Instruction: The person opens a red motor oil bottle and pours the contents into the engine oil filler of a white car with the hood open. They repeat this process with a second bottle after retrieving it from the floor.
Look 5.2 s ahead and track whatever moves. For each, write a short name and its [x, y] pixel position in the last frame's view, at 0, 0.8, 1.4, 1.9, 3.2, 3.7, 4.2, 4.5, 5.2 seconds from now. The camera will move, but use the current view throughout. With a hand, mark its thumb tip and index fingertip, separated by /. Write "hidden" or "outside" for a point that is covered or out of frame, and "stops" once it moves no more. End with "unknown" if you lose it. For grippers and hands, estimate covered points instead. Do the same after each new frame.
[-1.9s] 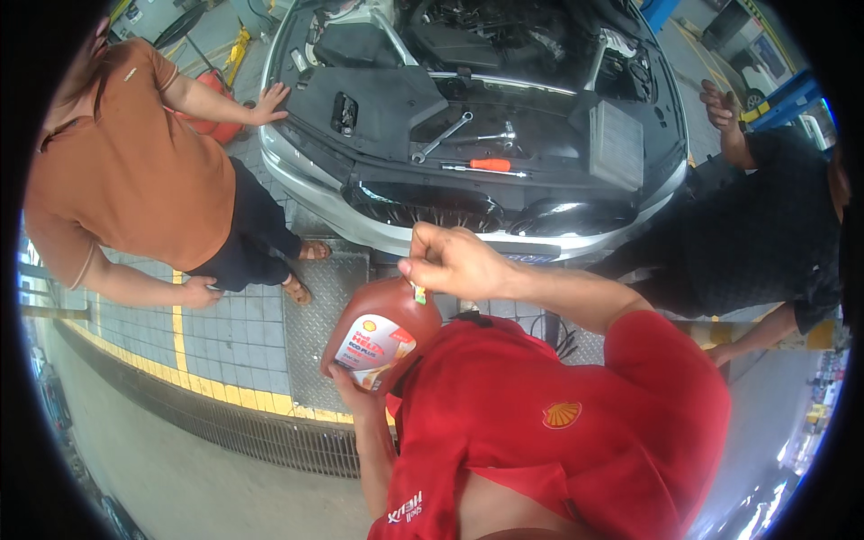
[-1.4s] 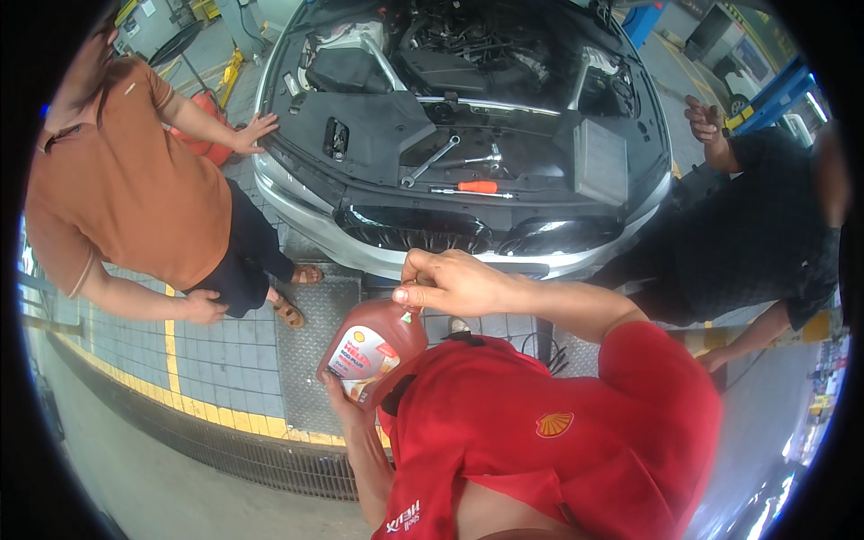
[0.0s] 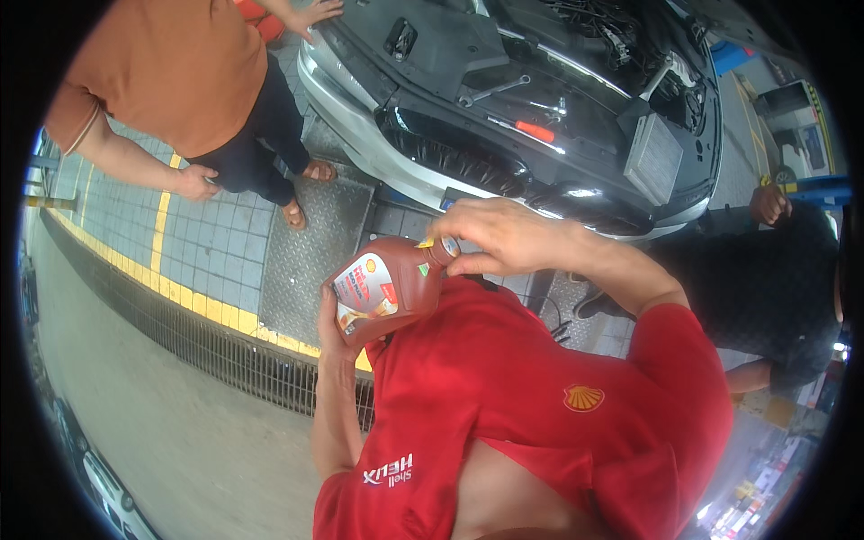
red motor oil bottle: [385, 286] [384, 293] [355, 293] [340, 279] [330, 240] [309, 249] [309, 251] [290, 248] [349, 220]
red bottle cap: [445, 248] [443, 256] [410, 256] [390, 245] hidden [478, 47] stops
white round seal liner: hidden hidden hidden hidden [351, 199] [321, 216] [321, 219] [324, 201] [346, 120]
left hand: [319, 285]/[353, 272] [318, 290]/[362, 281] [294, 291]/[327, 276] [276, 274]/[311, 258] [268, 248]/[304, 232] [257, 265]/[292, 243] [255, 264]/[290, 243] [259, 260]/[295, 239] [285, 253]/[321, 224]
right hand: [453, 274]/[437, 232] [455, 289]/[432, 237] [411, 288]/[380, 223] [383, 284]/[379, 218] outside/[463, 8] outside outside outside [327, 136]/[332, 118]

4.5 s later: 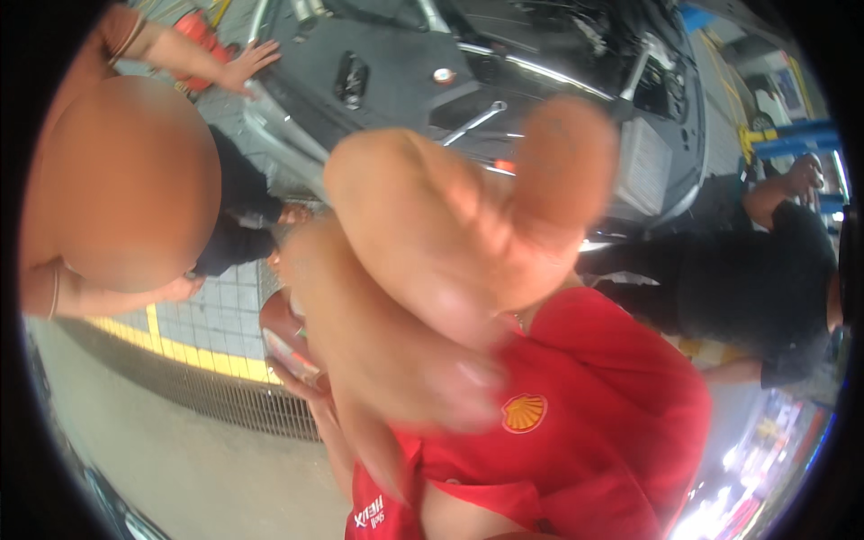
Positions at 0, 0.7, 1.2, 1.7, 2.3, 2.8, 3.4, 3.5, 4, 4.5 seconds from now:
red motor oil bottle: [288, 337] [340, 313] [312, 362] [312, 350] [314, 347] [318, 336] [327, 374] [326, 378] [341, 367] [331, 349]
white round seal liner: [310, 295] [312, 273] [285, 321] [264, 314] [281, 311] [287, 304] [270, 258] [270, 268] hidden hidden
white inner bottle seal: hidden hidden hidden hidden hidden hidden [314, 342] [308, 350] [339, 332] [303, 328]
left hand: [262, 360]/[289, 324] [288, 362]/[313, 315] [317, 386]/[295, 315] [322, 366]/[290, 327] [338, 355]/[291, 339] [346, 347]/[297, 337] [354, 385]/[300, 372] [353, 386]/[299, 371] [371, 379]/[311, 357] [359, 362]/[309, 344]
right hand: [508, 120]/[418, 287] [298, 297]/[296, 267] [278, 337]/[275, 314] [267, 305]/[258, 296] [288, 305]/[283, 298] [312, 301]/[299, 294] [281, 251]/[277, 247] [288, 272]/[285, 266] [325, 345]/[303, 338] [322, 328]/[311, 317]

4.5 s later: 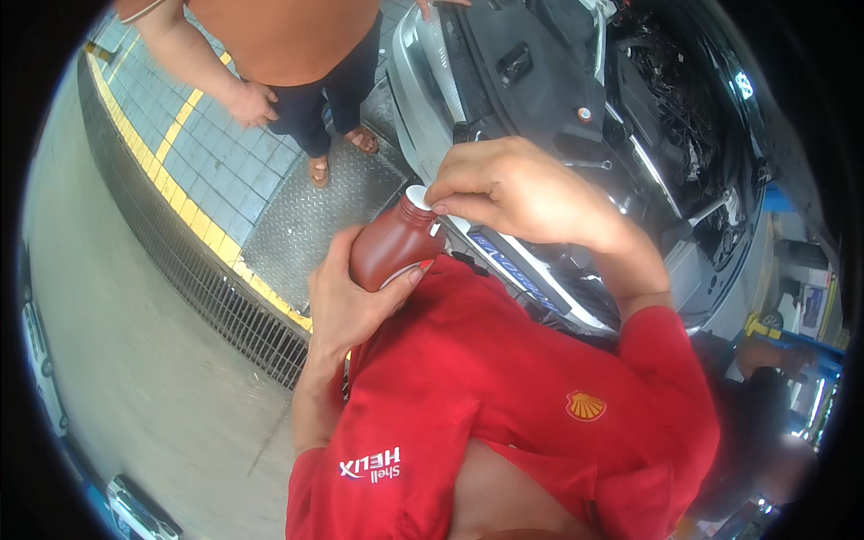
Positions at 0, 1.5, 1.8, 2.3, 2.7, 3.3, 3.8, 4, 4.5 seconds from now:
red motor oil bottle: [396, 246] [405, 244] [399, 253] [383, 265] [401, 266] [405, 262] [404, 250] [409, 245] [396, 252]
white inner bottle seal: [420, 198] [438, 200] [434, 199] [406, 244] [445, 243] [446, 237] [440, 229] [453, 218] [451, 233]
left hand: [419, 272]/[372, 229] [425, 274]/[378, 223] [419, 283]/[371, 228] [406, 295]/[359, 237] [416, 291]/[384, 229] [415, 284]/[381, 228] [421, 275]/[379, 220] [433, 267]/[387, 215] [386, 261]/[405, 186]
right hand: [445, 209]/[434, 195] [451, 192]/[447, 194] [456, 171]/[444, 184] [454, 203]/[441, 195] [457, 236]/[447, 219] [470, 231]/[468, 216] [433, 259]/[447, 204] [423, 235]/[450, 193] [430, 251]/[431, 208]

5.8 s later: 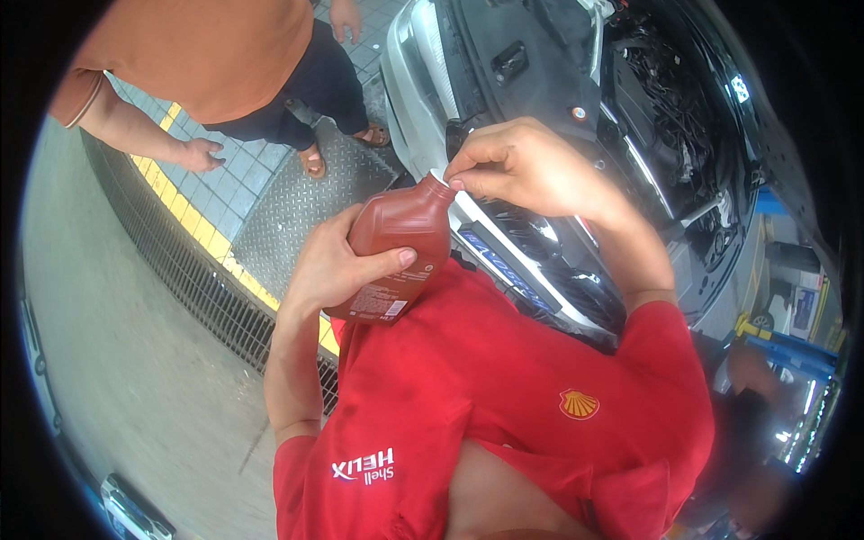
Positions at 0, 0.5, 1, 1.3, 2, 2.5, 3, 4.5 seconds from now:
red motor oil bottle: [397, 251] [396, 251] [396, 248] [394, 247] [396, 249] [396, 248] [395, 260] [400, 272]
white inner bottle seal: [441, 177] [439, 178] [440, 176] [435, 172] [436, 176] [439, 180] [442, 210] [449, 247]
left hand: [409, 257]/[388, 213] [410, 256]/[388, 213] [409, 252]/[389, 211] [407, 252]/[387, 208] [407, 258]/[381, 215] [410, 259]/[381, 215] [401, 292]/[378, 226] [414, 309]/[383, 248]
right hand: [462, 184]/[454, 173] [460, 184]/[453, 174] [461, 180]/[454, 171] [457, 186]/[463, 173] [464, 190]/[456, 177] [468, 191]/[465, 181] [457, 200]/[453, 205] [445, 246]/[429, 249]

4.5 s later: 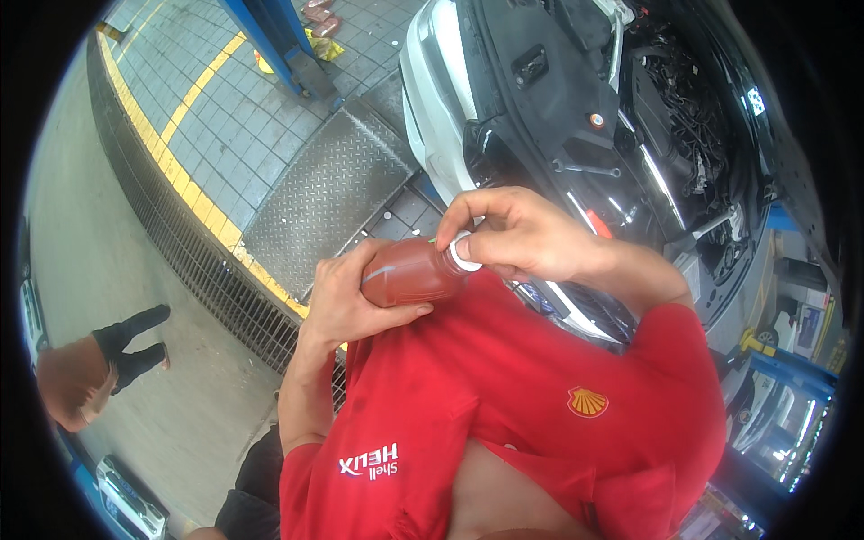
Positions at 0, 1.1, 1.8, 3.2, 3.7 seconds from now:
red motor oil bottle: [413, 273] [404, 256] [381, 256] [322, 11] outside
white inner bottle seal: [464, 251] [443, 224] [425, 223] hidden hidden
left hand: [425, 310]/[397, 248] [421, 290]/[387, 234] [393, 301]/[365, 232] [314, 16]/outside outside
right hand: [460, 250]/[444, 252] [460, 251]/[451, 229] [437, 191]/[416, 218] outside outside

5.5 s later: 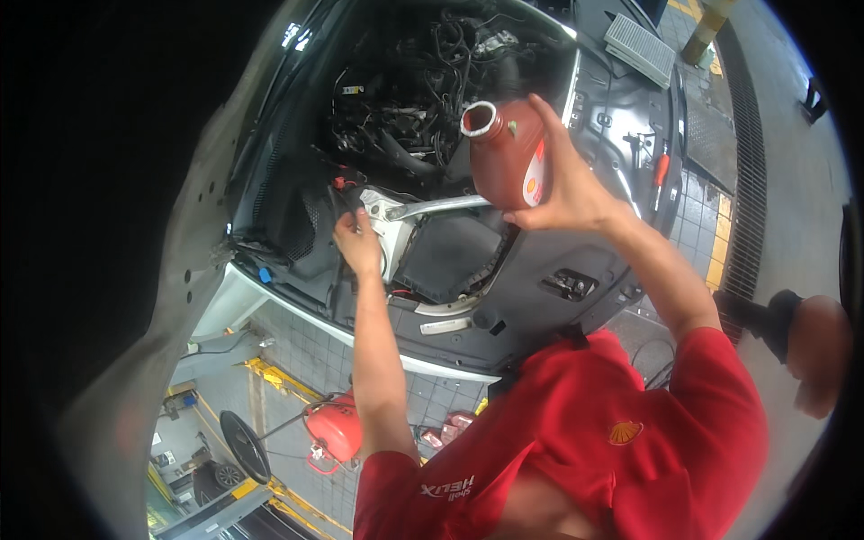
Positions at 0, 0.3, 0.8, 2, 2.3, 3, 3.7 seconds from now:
red motor oil bottle: [508, 153] [458, 99] [423, 78] [418, 75] [419, 75] stops
left hand: [364, 210]/[355, 215] [310, 197]/[310, 206] [315, 199]/[314, 205] stops
right hand: [515, 222]/[536, 100] [465, 139]/[473, 59] [427, 101]/[425, 42] [417, 90]/[410, 44] unknown

